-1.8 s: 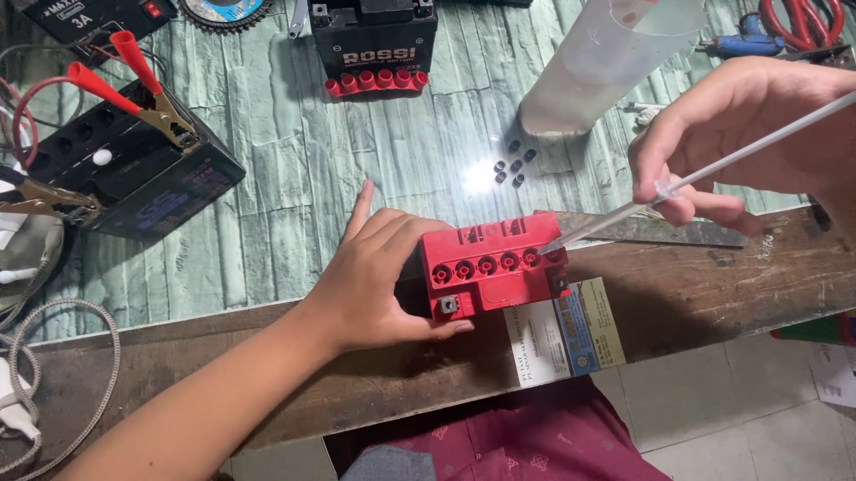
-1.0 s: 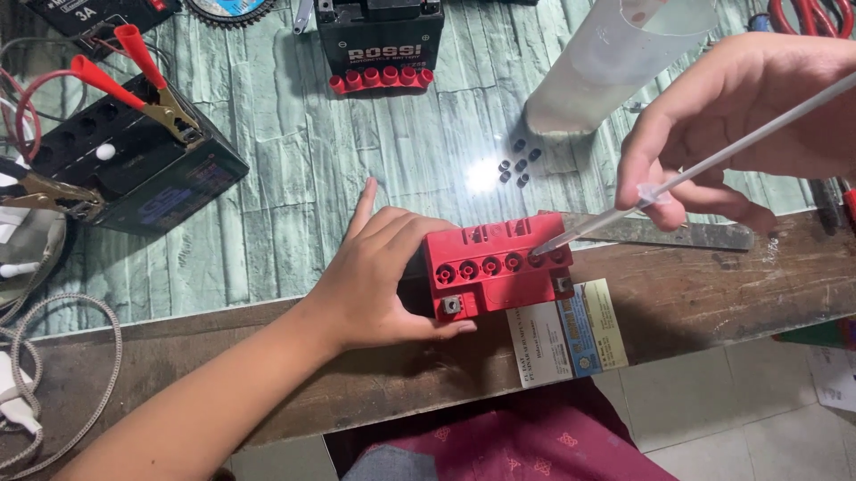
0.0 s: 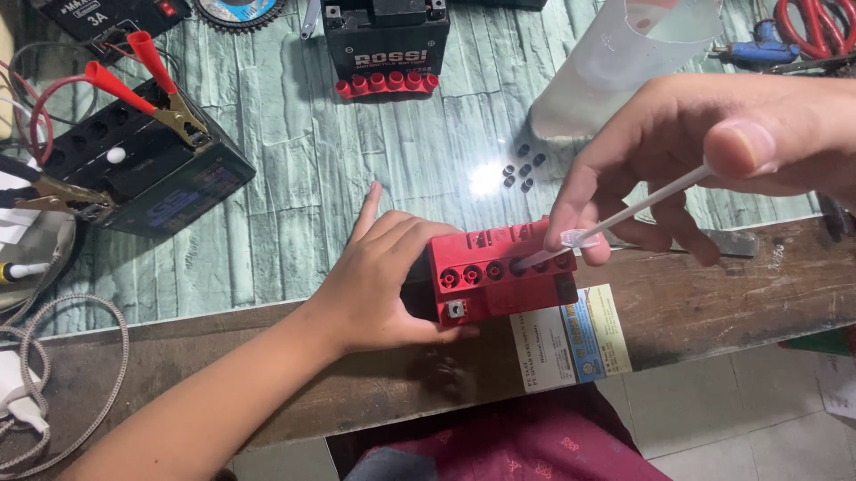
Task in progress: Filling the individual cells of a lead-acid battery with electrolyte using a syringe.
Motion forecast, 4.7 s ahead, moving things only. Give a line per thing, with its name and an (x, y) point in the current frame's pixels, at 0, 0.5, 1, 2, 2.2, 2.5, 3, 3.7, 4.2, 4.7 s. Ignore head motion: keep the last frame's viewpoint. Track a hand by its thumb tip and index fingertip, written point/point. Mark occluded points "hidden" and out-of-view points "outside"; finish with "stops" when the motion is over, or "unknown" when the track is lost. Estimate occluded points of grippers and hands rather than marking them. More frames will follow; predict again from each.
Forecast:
right hand: (729, 143)/(566, 259) (732, 197)/(564, 275) (732, 201)/(571, 269) (732, 194)/(557, 259) (737, 194)/(553, 260) (729, 196)/(554, 259) (735, 194)/(558, 263) (705, 203)/(557, 261) (710, 209)/(553, 262) (711, 212)/(554, 264)

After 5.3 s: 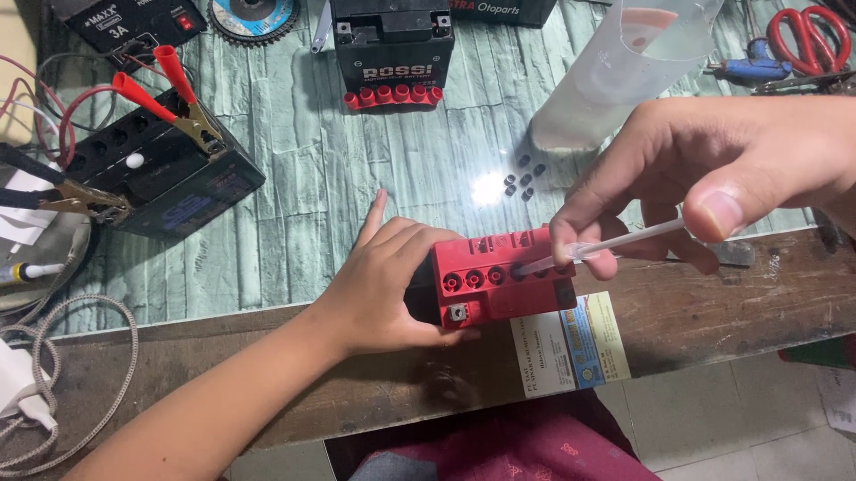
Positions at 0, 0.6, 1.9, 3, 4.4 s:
right hand: (693, 219)/(554, 271) (687, 223)/(559, 271) (677, 228)/(565, 273) (681, 225)/(564, 272) (659, 224)/(568, 267)

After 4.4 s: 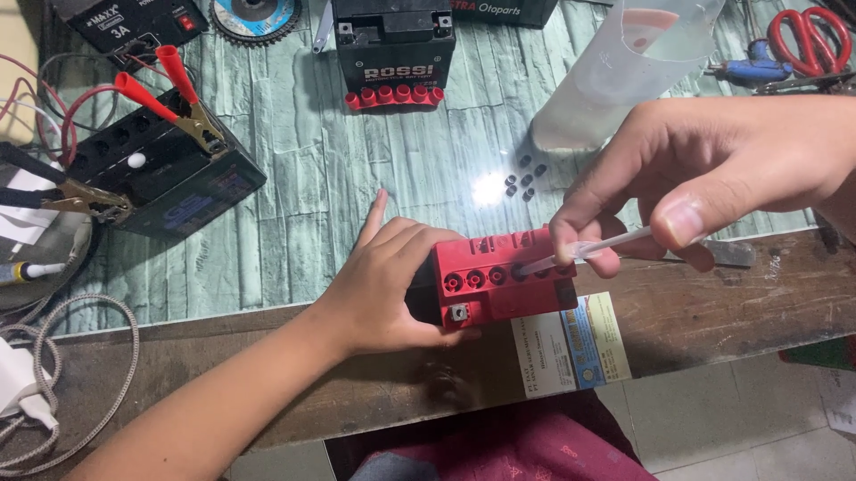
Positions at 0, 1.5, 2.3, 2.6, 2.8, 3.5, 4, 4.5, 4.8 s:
right hand: (656, 227)/(566, 269) (653, 252)/(580, 287) (643, 258)/(587, 290) (641, 258)/(590, 290) (641, 260)/(592, 291) (637, 259)/(595, 294) (632, 266)/(595, 293) stops

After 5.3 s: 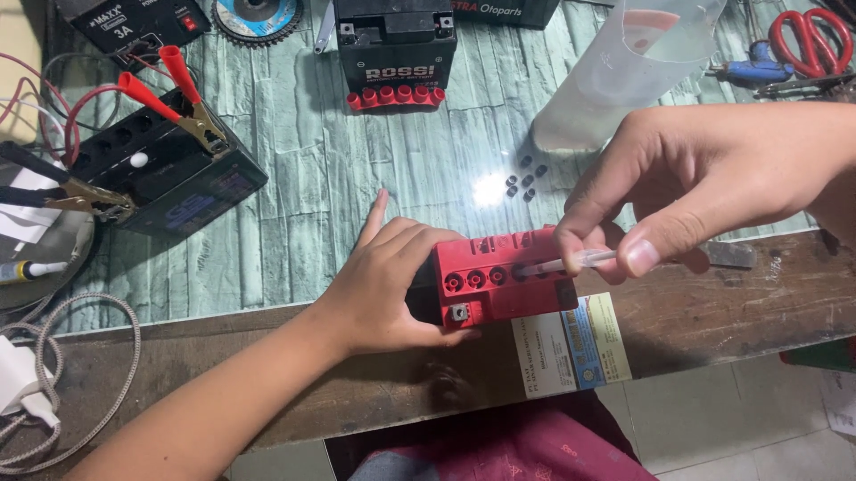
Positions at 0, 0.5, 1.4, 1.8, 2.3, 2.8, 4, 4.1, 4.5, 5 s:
right hand: (619, 267)/(590, 291) (619, 269)/(589, 292) (614, 274)/(592, 292) (609, 273)/(594, 292) (605, 276)/(591, 287) (605, 276)/(592, 288) (603, 251)/(580, 265) (605, 252)/(579, 263) (616, 253)/(582, 258) (617, 235)/(584, 244)

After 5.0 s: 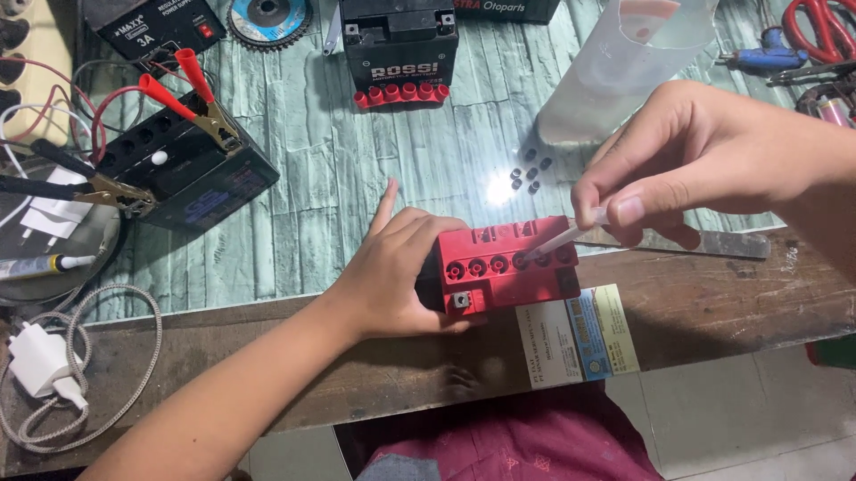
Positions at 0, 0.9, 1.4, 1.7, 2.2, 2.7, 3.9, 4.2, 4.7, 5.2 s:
thin clear plastic syringe: (568, 235) (551, 250) (609, 245) (813, 18) (846, 15) (754, 23) (718, 26) (722, 28) stops
left hand: (475, 332)/(464, 231) (477, 325)/(463, 231) (477, 329)/(464, 230) (476, 334)/(464, 224) (537, 139)/(534, 125) (749, 32)/outside (699, 34)/(678, 45) (696, 42)/(680, 47) (693, 54)/(673, 54) (694, 51)/(675, 56)
right hand: (614, 218)/(584, 229) (586, 251)/(554, 254) (676, 244)/(619, 239) (837, 146)/(788, 140) outside outside (728, 7)/outside (736, 5)/(753, 2) (744, 2)/(751, 3) outside

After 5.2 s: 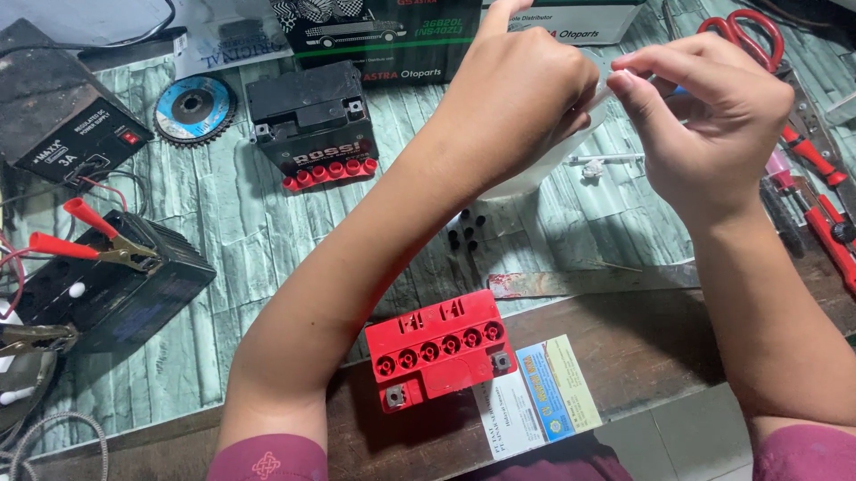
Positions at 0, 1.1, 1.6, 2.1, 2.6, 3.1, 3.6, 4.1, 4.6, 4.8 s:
thin clear plastic syringe: (601, 96) (598, 106) (598, 108) (596, 112) (597, 109) (595, 95) (605, 32) (606, 30) (612, 62) (598, 90)
left hand: (583, 110)/(565, 118) (573, 118)/(561, 121) (572, 119)/(562, 130) (568, 116)/(557, 125) (569, 120)/(558, 124) (570, 108)/(553, 116) (592, 59)/(579, 52) (591, 58)/(578, 52) (587, 72)/(567, 78) (575, 88)/(559, 98)
right hand: (612, 65)/(621, 65) (657, 39)/(664, 42) (680, 31)/(683, 32) (709, 29)/(710, 33) (742, 26)/(741, 24) (704, 54)/outside (609, 126)/(669, 25) (585, 136)/(657, 21) (790, 34)/(620, 33) (834, 19)/(600, 67)

